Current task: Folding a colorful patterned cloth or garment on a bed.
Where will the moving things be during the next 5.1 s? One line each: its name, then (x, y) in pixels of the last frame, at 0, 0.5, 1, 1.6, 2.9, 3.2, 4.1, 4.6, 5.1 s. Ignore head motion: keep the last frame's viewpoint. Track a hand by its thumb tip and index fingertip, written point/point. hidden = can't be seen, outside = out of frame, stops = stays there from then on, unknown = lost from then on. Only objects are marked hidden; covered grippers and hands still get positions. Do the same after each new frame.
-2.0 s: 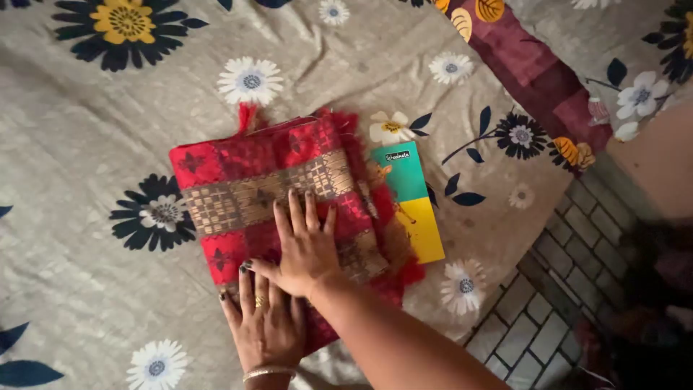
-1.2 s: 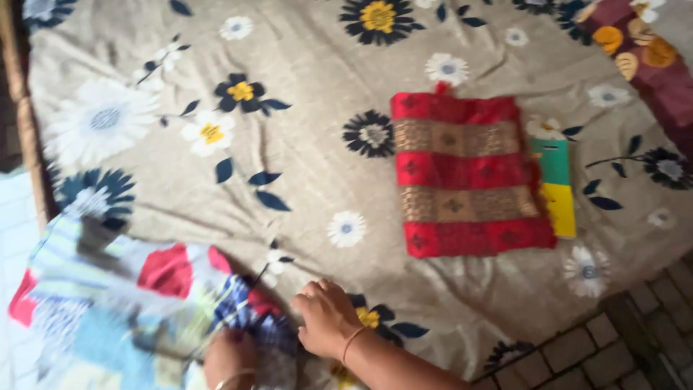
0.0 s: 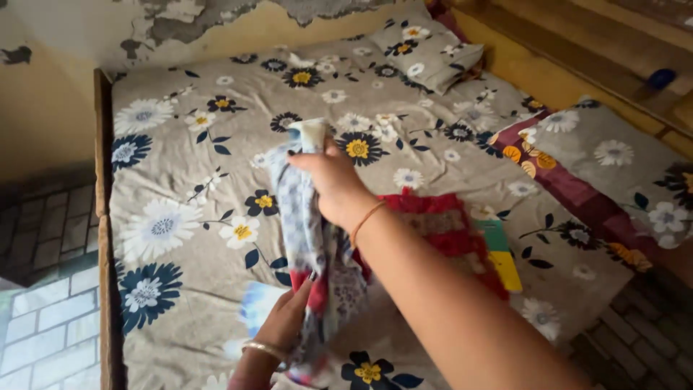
patchwork cloth with red tulips: (314, 249) (340, 261) (354, 254) (348, 248) (350, 267) (321, 247) (348, 275) (310, 215) (318, 259)
left hand: (308, 285)/(322, 284) (318, 229)/(313, 204) (309, 182)/(283, 176) (281, 177)/(279, 181) (323, 203)/(321, 196) (216, 182)/(206, 170) (303, 202)/(300, 198) (234, 162)/(225, 160) (275, 194)/(257, 189)
right hand: (291, 158)/(292, 144) (336, 239)/(338, 205) (338, 193)/(332, 155) (319, 187)/(316, 165) (322, 188)/(320, 177) (350, 140)/(332, 132) (349, 165)/(324, 159) (361, 118)/(355, 97) (374, 107)/(375, 108)

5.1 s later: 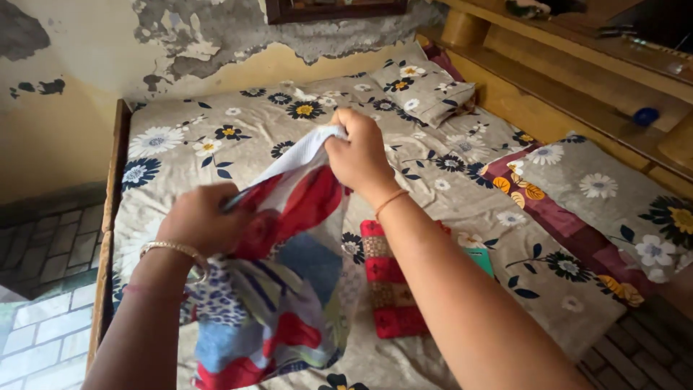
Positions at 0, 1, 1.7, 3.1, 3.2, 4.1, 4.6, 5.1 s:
patchwork cloth with red tulips: (279, 271) (295, 275) (285, 288) (285, 260) (284, 264) (227, 255) (261, 279) (281, 279)
left hand: (245, 211)/(231, 207) (263, 240)/(254, 234) (256, 228)/(258, 220) (171, 156)/(186, 158) (114, 160)/(118, 163) (139, 177)/(129, 168) (193, 217)/(202, 227) (238, 226)/(235, 228)
right hand: (331, 139)/(333, 140) (302, 173)/(290, 166) (289, 204)/(275, 199) (302, 221)/(295, 205) (310, 210)/(302, 198) (315, 205)/(307, 199) (298, 246)/(296, 223) (296, 213)/(296, 211)

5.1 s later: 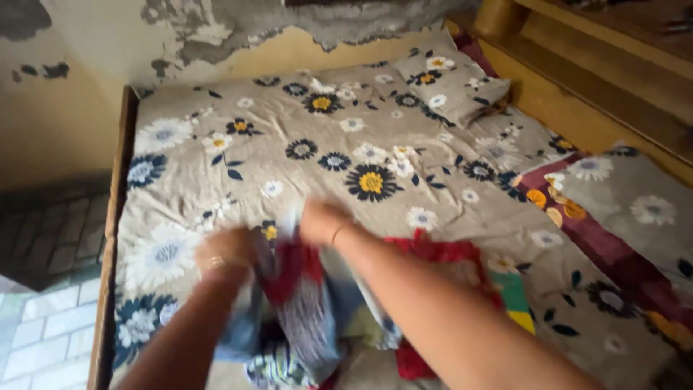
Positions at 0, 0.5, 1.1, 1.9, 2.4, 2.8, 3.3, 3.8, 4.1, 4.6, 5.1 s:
patchwork cloth with red tulips: (295, 303) (246, 129) (305, 254) (315, 262) (324, 268) (287, 311) (309, 279) (333, 238) (352, 235) (368, 234) (345, 259)
left hand: (246, 243)/(243, 243) (155, 174)/(137, 169) (245, 376)/(243, 368) (245, 344)/(255, 357) (229, 378)/(220, 376) unknown
right hand: (312, 226)/(312, 223) (314, 139)/(315, 120) (324, 335)/(321, 307) (257, 368)/(259, 363) (266, 383)/(262, 378) outside (369, 383)/(369, 370) (438, 305)/(436, 300) (445, 289)/(444, 285) (450, 277)/(448, 275) (475, 288)/(473, 287)

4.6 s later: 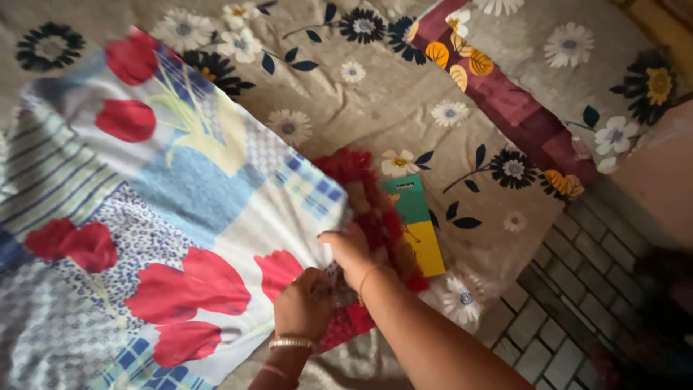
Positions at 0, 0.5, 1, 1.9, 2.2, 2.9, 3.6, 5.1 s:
patchwork cloth with red tulips: (157, 222) (129, 280) (109, 310) (83, 319) (82, 310) (125, 350) (169, 294) (157, 304)
left hand: (324, 287)/(324, 281) (316, 367)/(317, 345) outside outside outside outside outside (20, 363)/(26, 358)
right hand: (320, 236)/(320, 228) (353, 250)/(352, 245) outside/(167, 382) outside outside outside outside outside

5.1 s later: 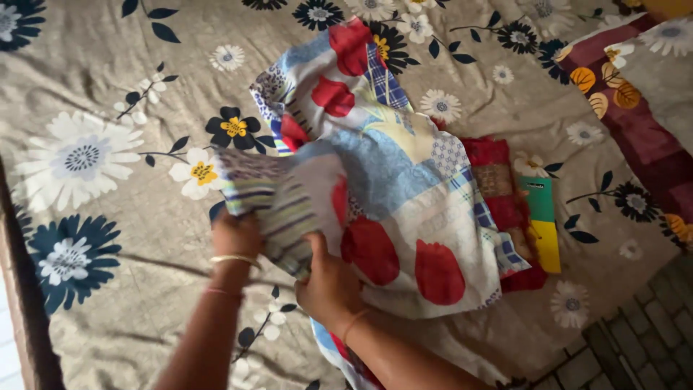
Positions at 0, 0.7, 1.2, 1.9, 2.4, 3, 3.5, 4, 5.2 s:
patchwork cloth with red tulips: (368, 200) (267, 210) (268, 209) (253, 230) (284, 232) (372, 195) (420, 204) (251, 260) (176, 230)
left hand: (249, 213)/(247, 211) (151, 304)/(128, 288) outside outside/(203, 382) outside (487, 300)/(475, 284) (443, 218)/(443, 227) (311, 322)/(313, 323) (116, 316)/(95, 314)
right hand: (301, 280)/(307, 242) (230, 382)/(229, 366) outside/(269, 384) (274, 334)/(279, 326) (374, 326)/(371, 319) (537, 262)/(555, 246) (505, 237)/(508, 214) (345, 358)/(336, 336) (179, 295)/(174, 284)

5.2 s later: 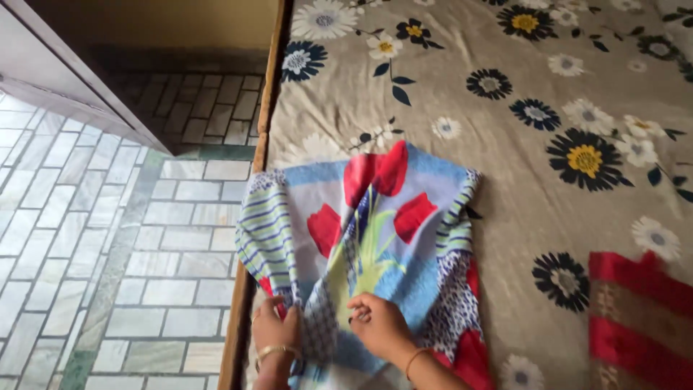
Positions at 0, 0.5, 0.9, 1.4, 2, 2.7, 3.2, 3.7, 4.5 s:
patchwork cloth with red tulips: (363, 260) (353, 240) (392, 249) (402, 246) (416, 235) (399, 276) (408, 326) (404, 375) outside
left hand: (291, 310)/(277, 300) (278, 250)/(251, 242) (399, 311)/(402, 306) (361, 243)/(353, 240) (406, 214)/(403, 188) (376, 282)/(373, 287) (386, 315)/(373, 320) (391, 346)/(394, 336) outside/(488, 362)
right hand: (354, 321)/(351, 308) (345, 248)/(361, 240) (454, 271)/(462, 272) (416, 238)/(419, 231) (440, 226)/(443, 221) (408, 309)/(409, 298) (453, 305)/(461, 307) (446, 343)/(453, 306) (544, 362)/(544, 332)

